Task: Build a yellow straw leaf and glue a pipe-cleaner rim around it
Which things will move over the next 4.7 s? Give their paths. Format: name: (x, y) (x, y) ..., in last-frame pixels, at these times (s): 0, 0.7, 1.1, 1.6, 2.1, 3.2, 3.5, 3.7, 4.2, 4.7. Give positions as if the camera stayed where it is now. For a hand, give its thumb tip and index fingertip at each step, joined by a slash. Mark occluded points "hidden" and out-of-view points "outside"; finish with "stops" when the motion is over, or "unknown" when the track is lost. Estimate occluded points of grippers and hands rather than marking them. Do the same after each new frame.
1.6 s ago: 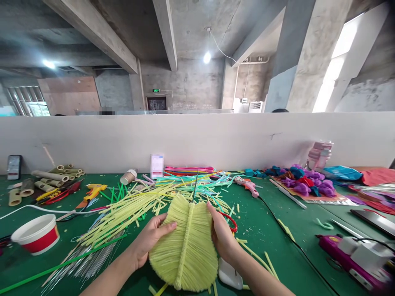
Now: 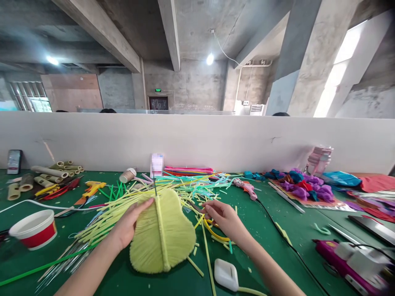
yellow-green leaf with wire stem: (162, 231) (157, 250) (162, 250) (169, 254) (172, 256) (175, 243) (173, 219) (179, 218) (180, 220) (181, 221)
pink hot glue gun: (247, 187) (247, 187) (244, 185) (243, 188) hidden (226, 198) (230, 197) (223, 202) stops
left hand: (156, 200)/(157, 202) (159, 206)/(159, 207) (163, 210)/(163, 212) (170, 219)/(171, 220) (173, 221)/(174, 219) (165, 208)/(163, 209) (163, 209)/(162, 207) (173, 219)/(173, 215) (175, 223)/(173, 220) (175, 225)/(174, 228)
right hand: (204, 204)/(201, 208) (220, 221)/(223, 222) (241, 187)/(253, 189) (244, 192)/(249, 191) unknown

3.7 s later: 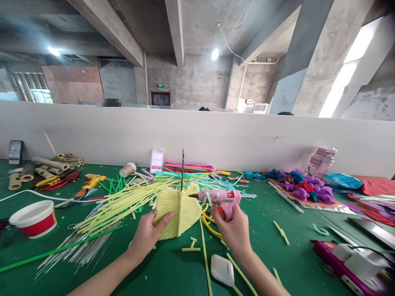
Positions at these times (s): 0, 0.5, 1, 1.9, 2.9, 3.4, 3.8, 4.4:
pink hot glue gun: (223, 199) (226, 199) (225, 199) (225, 200) (226, 198) (228, 198) (229, 197) (232, 195)
left hand: (171, 214)/(171, 210) (173, 218)/(172, 215) (173, 220)/(172, 223) stops
right hand: (213, 205)/(225, 217) (217, 206)/(224, 211) (217, 207)/(223, 199) (218, 207)/(223, 199) (222, 207)/(227, 196) (223, 206)/(226, 197) (223, 206)/(226, 201) (225, 205)/(227, 202)

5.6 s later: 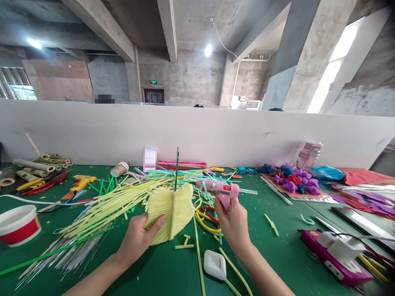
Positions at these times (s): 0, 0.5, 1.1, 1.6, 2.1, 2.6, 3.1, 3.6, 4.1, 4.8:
yellow-green leaf with wire stem: (171, 214) (171, 214) (171, 214) (169, 213) (170, 214) (169, 214) (168, 214) (168, 214) (162, 214) (131, 191)
pink hot glue gun: (222, 189) (222, 188) (221, 188) (220, 188) (230, 189) (235, 197) (241, 198) stops
left hand: (164, 219)/(163, 223) (164, 218)/(163, 222) (163, 218)/(164, 219) (164, 217)/(165, 218) (161, 216)/(163, 218) (159, 215)/(161, 217) (157, 214)/(157, 223) (153, 210)/(148, 224) (147, 204)/(142, 213) (109, 183)/(101, 177)
right hand: (218, 199)/(220, 202) (218, 198)/(220, 191) (218, 199)/(220, 193) (216, 198)/(220, 200) (224, 195)/(234, 193) (230, 199)/(241, 203) (237, 200)/(249, 204) (205, 207)/(205, 209) (200, 217)/(200, 220) (183, 226)/(176, 221)

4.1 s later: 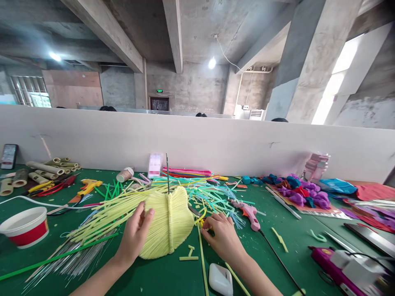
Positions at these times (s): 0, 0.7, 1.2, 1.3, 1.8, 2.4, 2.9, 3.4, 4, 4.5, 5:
yellow-green leaf with wire stem: (168, 222) (138, 197) (142, 201) (144, 204) (165, 219) (170, 222) (168, 224) stops
long yellow pipe cleaner: (199, 220) (199, 220) (180, 230) (183, 230) (235, 182) (242, 192) (235, 184) (235, 183) (231, 184) (227, 183) (227, 187)
left hand: (154, 211)/(148, 219) (119, 188)/(111, 182) (126, 189)/(120, 183) (129, 191)/(125, 185) (154, 202)/(158, 188) (176, 207)/(170, 201) (178, 207)/(170, 202) (178, 207)/(170, 202) (178, 206)/(173, 201) (179, 198)/(176, 198) (179, 197)/(175, 197)
right hand: (205, 227)/(205, 231) (188, 236)/(181, 230) (143, 245)/(145, 244) (149, 241)/(148, 240) (193, 182)/(189, 185) (198, 188)/(193, 193) (196, 188)/(191, 193) (196, 188)/(190, 194) (198, 190)/(190, 195) (193, 189)/(186, 192) (192, 188)/(186, 191)

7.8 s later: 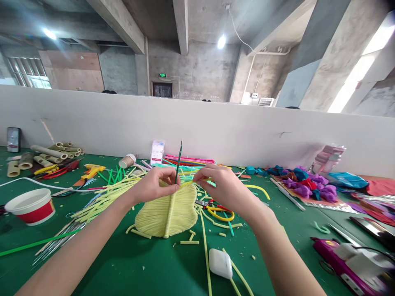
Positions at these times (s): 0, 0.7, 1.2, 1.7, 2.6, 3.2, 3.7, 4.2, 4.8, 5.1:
long yellow pipe cleaner: (248, 186) (192, 182) (200, 183) (202, 185) (211, 199) stops
right hand: (201, 182)/(194, 183) (201, 183)/(194, 186) (207, 183)/(204, 184) (210, 188)/(204, 188) (207, 195)/(200, 192) stops

